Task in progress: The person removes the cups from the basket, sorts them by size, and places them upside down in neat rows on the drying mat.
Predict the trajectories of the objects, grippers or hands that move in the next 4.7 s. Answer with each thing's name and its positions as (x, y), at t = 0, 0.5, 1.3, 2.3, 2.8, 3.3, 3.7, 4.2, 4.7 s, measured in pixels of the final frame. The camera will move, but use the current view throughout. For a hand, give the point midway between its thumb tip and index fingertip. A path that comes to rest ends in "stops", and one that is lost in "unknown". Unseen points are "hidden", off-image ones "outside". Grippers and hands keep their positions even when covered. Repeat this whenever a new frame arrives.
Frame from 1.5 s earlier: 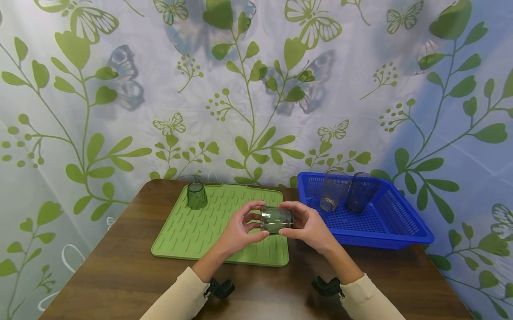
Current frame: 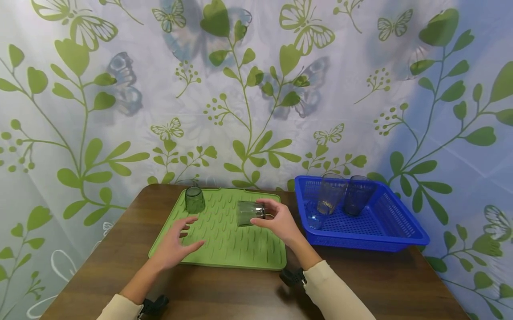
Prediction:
small dark green glass: (251, 213) (248, 208) (242, 201) (236, 198) (234, 197) (230, 197) (228, 197) stops
left hand: (204, 231) (183, 236) (168, 243) stops
right hand: (257, 211) (255, 205) (249, 198) (242, 193) (239, 192) (234, 192) (231, 192) stops

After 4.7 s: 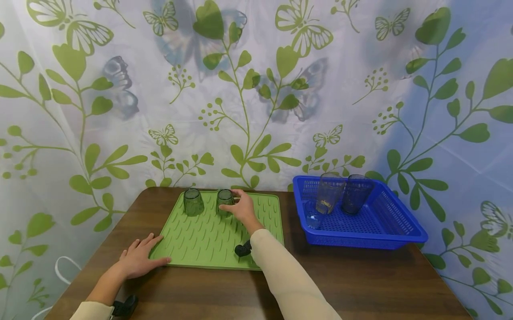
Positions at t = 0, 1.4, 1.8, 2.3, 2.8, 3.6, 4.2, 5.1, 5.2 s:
small dark green glass: (225, 202) (218, 212) stops
left hand: (169, 248) (154, 258) (153, 259) (155, 256) (155, 256) (155, 255) (155, 256) (187, 255) (192, 255)
right hand: (228, 198) (229, 210) (233, 210) (243, 214) (257, 220) (288, 225) (311, 220) (331, 218) (332, 218)

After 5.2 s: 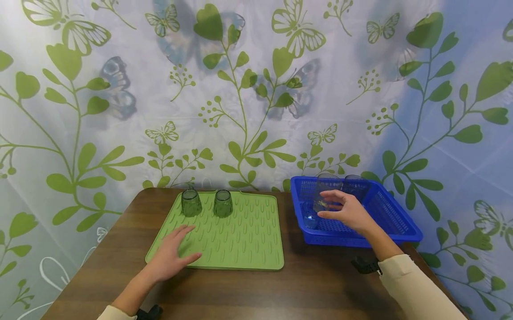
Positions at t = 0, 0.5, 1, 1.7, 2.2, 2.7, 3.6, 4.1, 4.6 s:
small clear pale blue glass: (309, 216) (309, 216) (309, 216) (309, 216) (311, 214) (313, 213) (320, 208) (312, 208) (292, 211)
left hand: (201, 240) (220, 238) (238, 240) (246, 242) (252, 241) (256, 238) (263, 228) (267, 223) (269, 217)
right hand: (324, 204) (324, 207) (321, 210) (319, 212) (317, 214) (319, 212) (323, 202) (313, 202) (297, 208)

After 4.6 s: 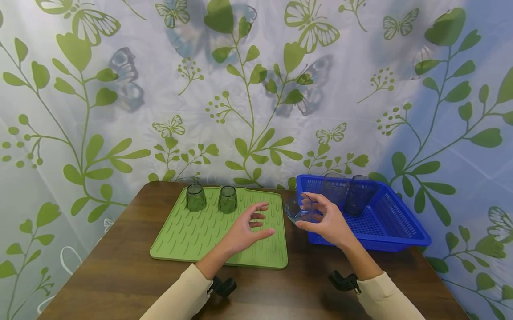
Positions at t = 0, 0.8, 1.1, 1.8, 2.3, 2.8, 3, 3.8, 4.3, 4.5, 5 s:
small clear pale blue glass: (300, 212) (286, 217) (284, 218) (281, 220) (280, 218) (278, 219) (277, 221) (270, 222) (267, 214) (266, 211) (265, 205)
left hand: (276, 216) (277, 216) (278, 216) (277, 218) (276, 218) (273, 220) (271, 221) (260, 220) (235, 219) (225, 219) (205, 223)
right hand: (304, 208) (288, 217) (283, 220) (279, 222) (282, 218) (285, 218) (284, 220) (276, 220) (273, 213) (273, 210) (271, 203)

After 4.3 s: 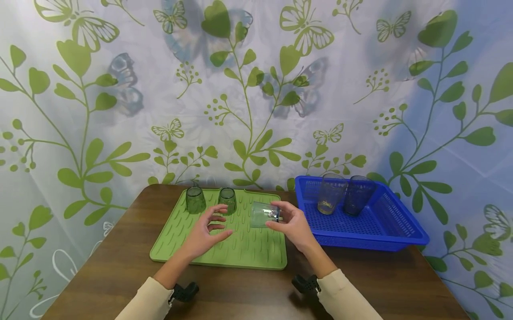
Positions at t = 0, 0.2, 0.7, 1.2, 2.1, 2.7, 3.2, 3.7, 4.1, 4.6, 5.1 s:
small clear pale blue glass: (265, 214) (265, 212) (263, 205) (264, 199) (266, 195) (264, 196) (263, 200) (260, 201) stops
left hand: (234, 220) (224, 220) (204, 224) (184, 235) (167, 243) stops
right hand: (272, 213) (271, 210) (269, 204) (271, 197) (272, 191) (270, 191) (268, 192) (264, 194) (263, 194) stops

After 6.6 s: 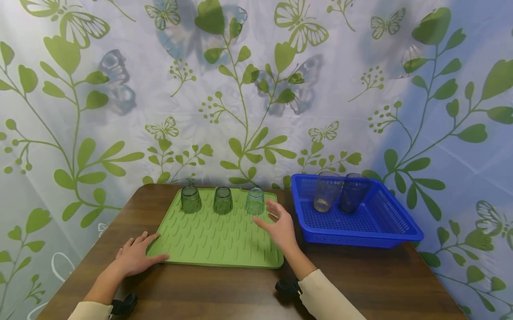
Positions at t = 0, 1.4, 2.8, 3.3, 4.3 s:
right hand: (263, 209) (298, 221) (360, 187) (371, 177) (373, 178)

